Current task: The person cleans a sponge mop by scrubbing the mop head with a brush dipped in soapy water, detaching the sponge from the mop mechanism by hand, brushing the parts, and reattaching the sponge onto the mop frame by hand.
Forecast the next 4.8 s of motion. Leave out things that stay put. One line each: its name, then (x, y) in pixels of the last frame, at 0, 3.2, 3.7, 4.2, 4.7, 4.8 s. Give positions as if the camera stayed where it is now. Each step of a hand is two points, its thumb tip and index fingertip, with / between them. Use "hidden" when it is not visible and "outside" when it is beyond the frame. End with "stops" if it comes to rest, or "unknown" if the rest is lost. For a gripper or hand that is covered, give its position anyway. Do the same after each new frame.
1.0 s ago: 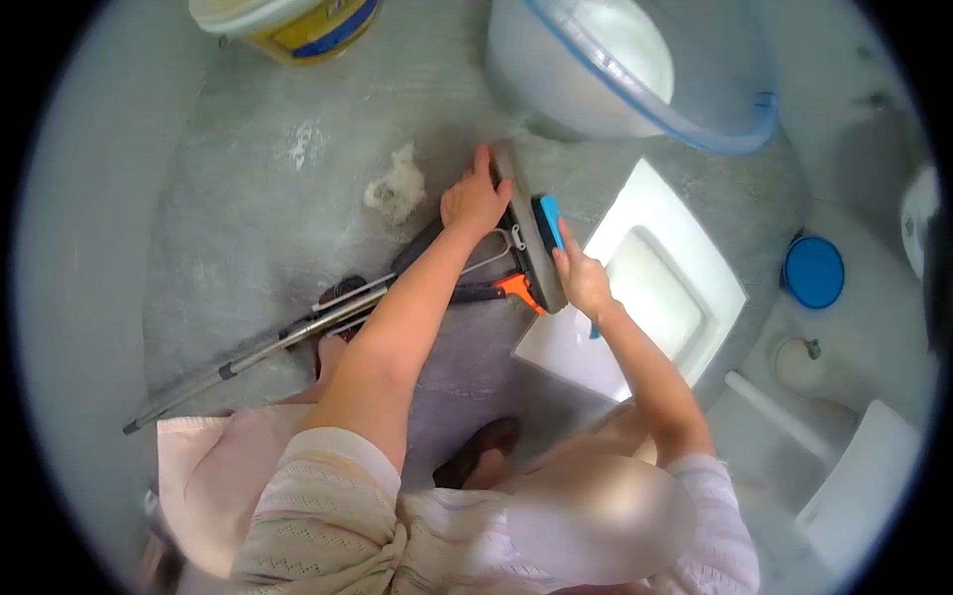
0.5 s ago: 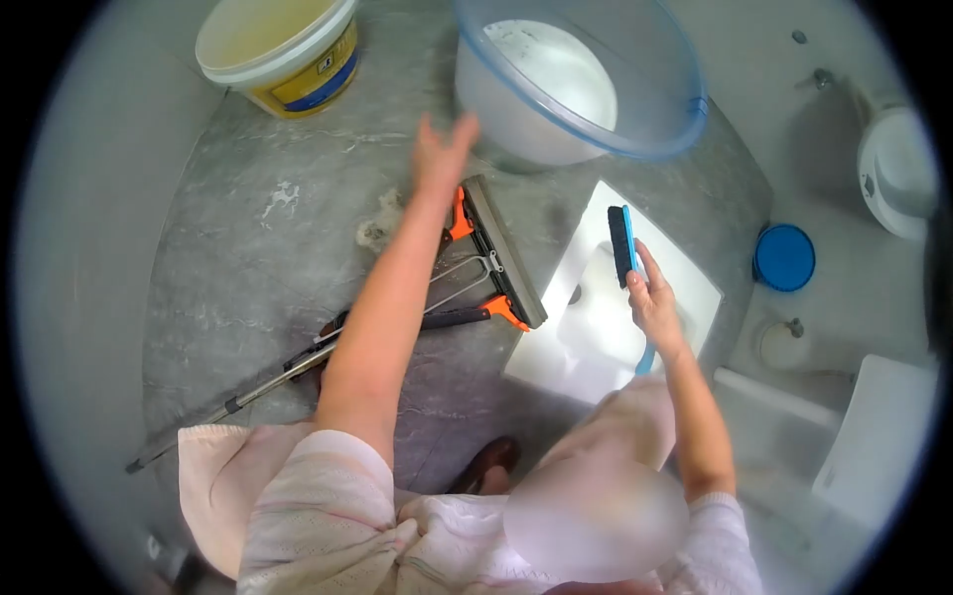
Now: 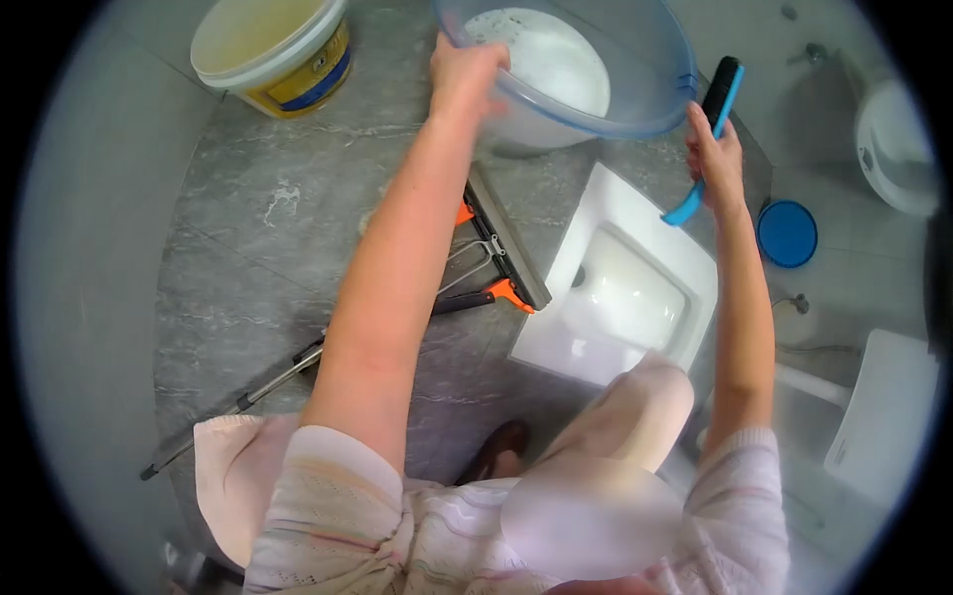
sponge mop frame with metal handle and orange clamps: (447, 280) (447, 280) (426, 286) stops
gray sponge mop head: (512, 241) (512, 241) (500, 231) (495, 230) (503, 244) (503, 244)
blue scrub brush: (712, 131) hidden (530, 246) (521, 240) (480, 181) (477, 178)
clear plastic basin with blue rim: (566, 67) hidden (590, 97) stops

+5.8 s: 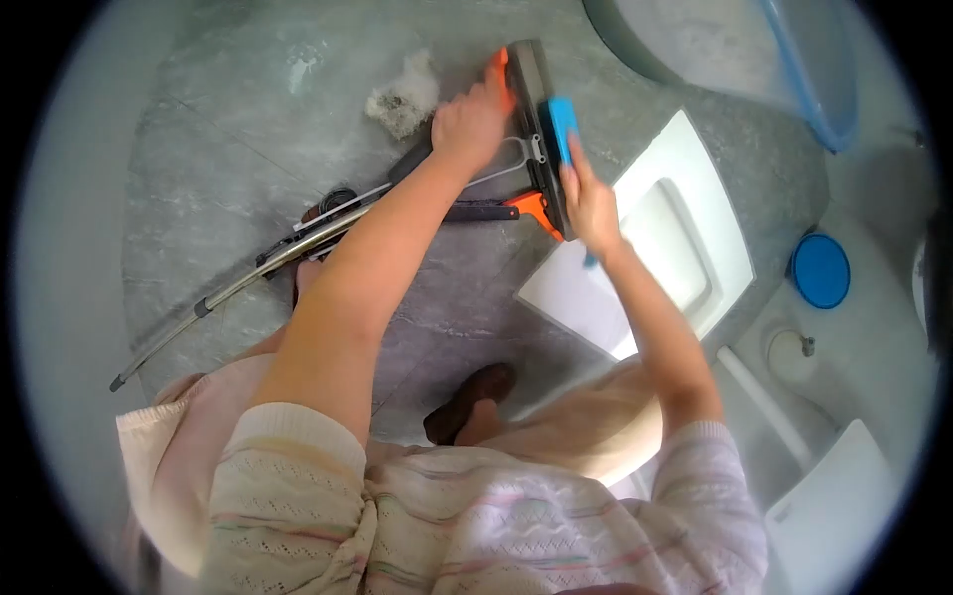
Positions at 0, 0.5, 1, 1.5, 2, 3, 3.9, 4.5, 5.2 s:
gray sponge mop head: (548, 137) (545, 122) (548, 127) (549, 137) (549, 132) (572, 143) (555, 142) (550, 137) (549, 137)
blue scrub brush: (570, 161) (575, 181) (561, 130) (543, 73) (556, 73) hidden (543, 94) (549, 109) (558, 139)
left hand: (509, 102)/(492, 60) (504, 107)/(482, 63) (504, 102)/(481, 60) (504, 97)/(488, 54) (507, 99)/(492, 55) (488, 106)/(480, 66) (489, 104)/(482, 66) (500, 100)/(485, 61) (495, 96)/(483, 59)
right hand: (559, 153)/(567, 119) (571, 187)/(580, 154) (552, 137)/(570, 104) (537, 83)/(554, 57) (546, 72)/(561, 52) (766, 11)/(768, 21) (536, 104)/(542, 69) (543, 111)/(548, 72) (549, 127)/(555, 84)

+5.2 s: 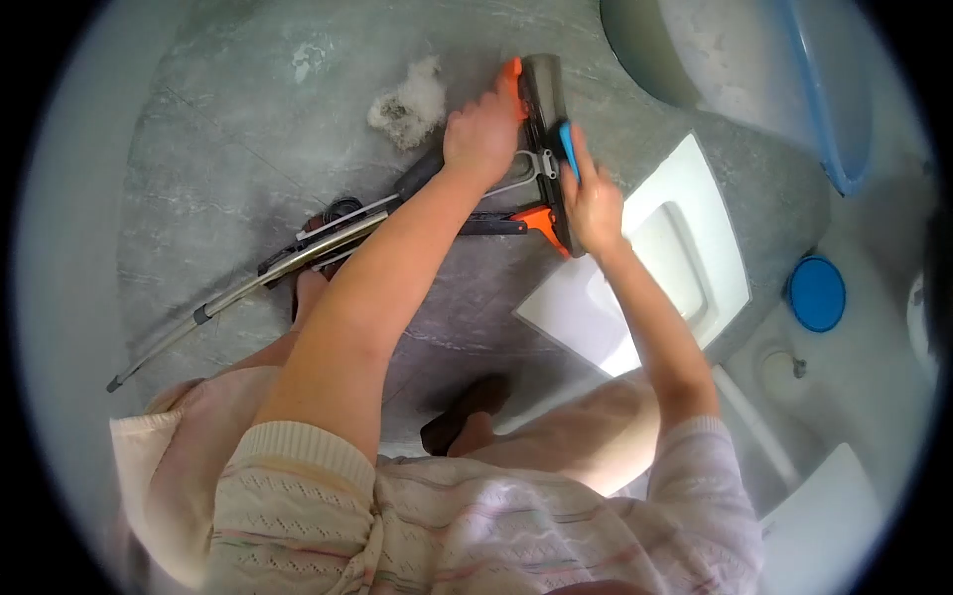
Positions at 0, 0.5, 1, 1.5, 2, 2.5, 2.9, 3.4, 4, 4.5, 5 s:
sponge mop frame with metal handle and orange clamps: (462, 204) (465, 204) (466, 201) (461, 179) (457, 171) (414, 224) (361, 284) (327, 272) (383, 205) (415, 212) (381, 209)
gray sponge mop head: (558, 153) (557, 150) (558, 152) (558, 127) (567, 125) (562, 147) (581, 148) (545, 135) (546, 155) (485, 193) (444, 173)
blue scrub brush: (572, 164) (577, 172) (566, 123) (604, 236) (639, 266) (637, 216) (615, 203) (582, 71) (586, 216) (561, 221) (501, 156)
left hand: (511, 115)/(501, 75) (517, 116)/(505, 71) (516, 112)/(501, 63) (507, 93)/(482, 53) (522, 109)/(506, 84) (507, 198)/(525, 105) (561, 205)/(574, 82) (555, 141)/(522, 119) (534, 93)/(488, 92) (502, 189)/(473, 153) (439, 195)/(424, 143)
right hand: (563, 150)/(573, 107) (562, 160)/(570, 117) (561, 134)/(570, 94) (596, 246)/(606, 206) (628, 250)/(645, 220) (676, 177)/(657, 131) (632, 150)/(632, 102) (576, 87)/(585, 20) (599, 154)/(567, 137) (562, 196)/(556, 157) (448, 132)/(456, 113)

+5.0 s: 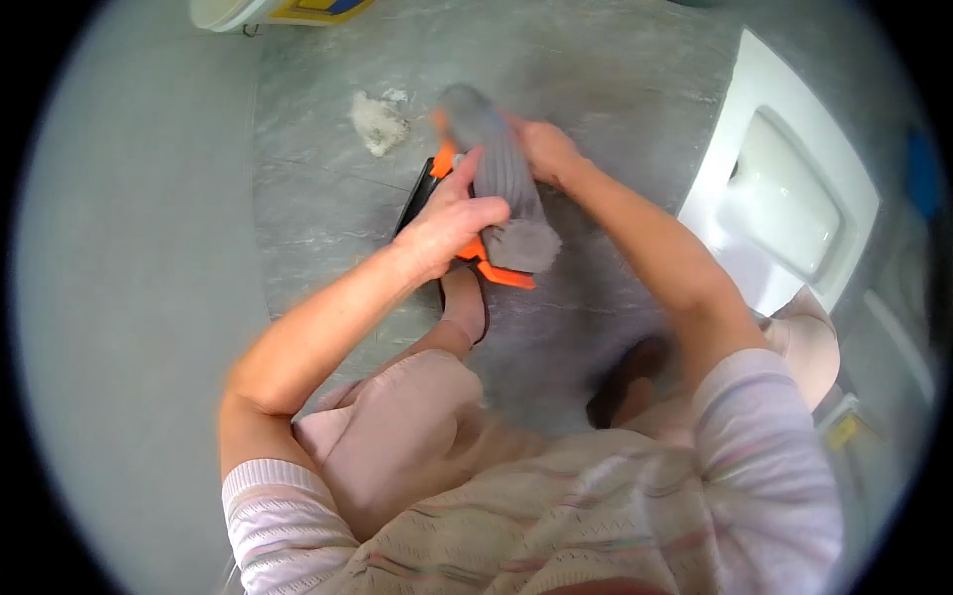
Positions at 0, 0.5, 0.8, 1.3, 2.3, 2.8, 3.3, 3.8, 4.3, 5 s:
sponge mop frame with metal handle and orange clamps: (454, 238) (472, 266) (442, 256) (425, 255) (403, 271) (402, 265) (475, 216) (482, 209) (477, 204) (493, 183)
gray sponge mop head: (503, 178) (522, 204) (495, 204) (475, 204) (457, 197) (464, 199) (559, 146) (552, 117) (554, 105) (558, 112)
blue scrub brush: (559, 136) (510, 106) (553, 158) (510, 141) (546, 140) (536, 90) (621, 114) (637, 124) stops
left hand: (500, 207)/(477, 155) (506, 203)/(520, 159) (479, 180)/(500, 155) (457, 181)/(485, 165) (445, 187)/(464, 170) (443, 164)/(467, 162) (566, 158)/(507, 114) (518, 163)/(518, 130) (507, 167)/(506, 128) (442, 172)/(436, 153)
right hand: (503, 131)/(505, 108) (514, 116)/(512, 99) (533, 137)/(523, 110) (510, 144)/(510, 119) (507, 134)/(497, 106) (500, 96)/(476, 76) (621, 123)/(613, 88) (610, 162)/(617, 125) (619, 142)/(616, 107) (605, 203)/(614, 192)

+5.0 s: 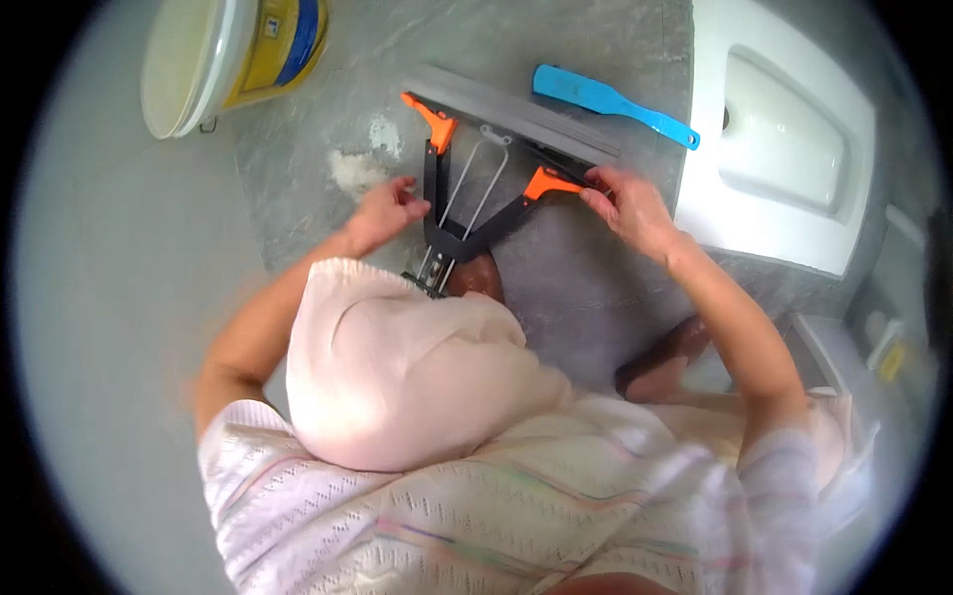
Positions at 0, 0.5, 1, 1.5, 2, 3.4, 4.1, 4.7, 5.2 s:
sponge mop frame with metal handle and orange clamps: (469, 204) (474, 219) (479, 214) (477, 216) (495, 200) (456, 188) (458, 185) (455, 187) (463, 189)
gray sponge mop head: (514, 115) (507, 116) (501, 114) (507, 126) (513, 106) (474, 101) (461, 91) (456, 91) (450, 94)
left hand: (423, 203)/(416, 185) (443, 191)/(440, 196) (453, 195)/(448, 197) (455, 193)/(450, 193) (475, 189)/(457, 181) (446, 110)/(449, 125) (440, 105)/(446, 129) (437, 101)/(444, 129) (443, 114)/(446, 115)
right hand: (586, 194)/(595, 180) (554, 113)/(554, 88) (475, 116)/(481, 99) (466, 113)/(480, 98) (472, 90)/(486, 99) (458, 110)/(465, 90) (471, 110)/(464, 85) (465, 105)/(477, 91) (453, 108)/(439, 77)

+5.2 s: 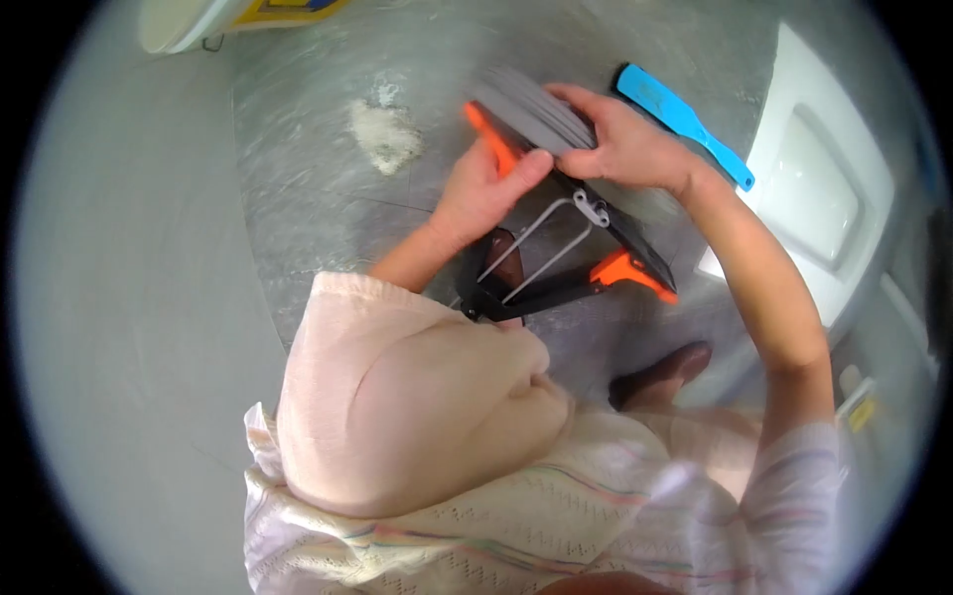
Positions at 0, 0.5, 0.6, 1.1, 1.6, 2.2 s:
sponge mop frame with metal handle and orange clamps: (536, 260) (530, 235) stops
gray sponge mop head: (557, 131) (592, 160) (587, 155) (579, 153) (592, 160) (595, 163)
left hand: (540, 156)/(529, 147) (552, 165)/(532, 130) (551, 163)/(531, 130) (553, 170)/(537, 133) (553, 173)/(545, 149) (493, 111)/(535, 127)
right hand: (561, 157)/(542, 97) (520, 121)/(519, 106) (522, 117)/(520, 106) (504, 118)/(512, 113) (524, 118)/(528, 118) (529, 127)/(523, 109)

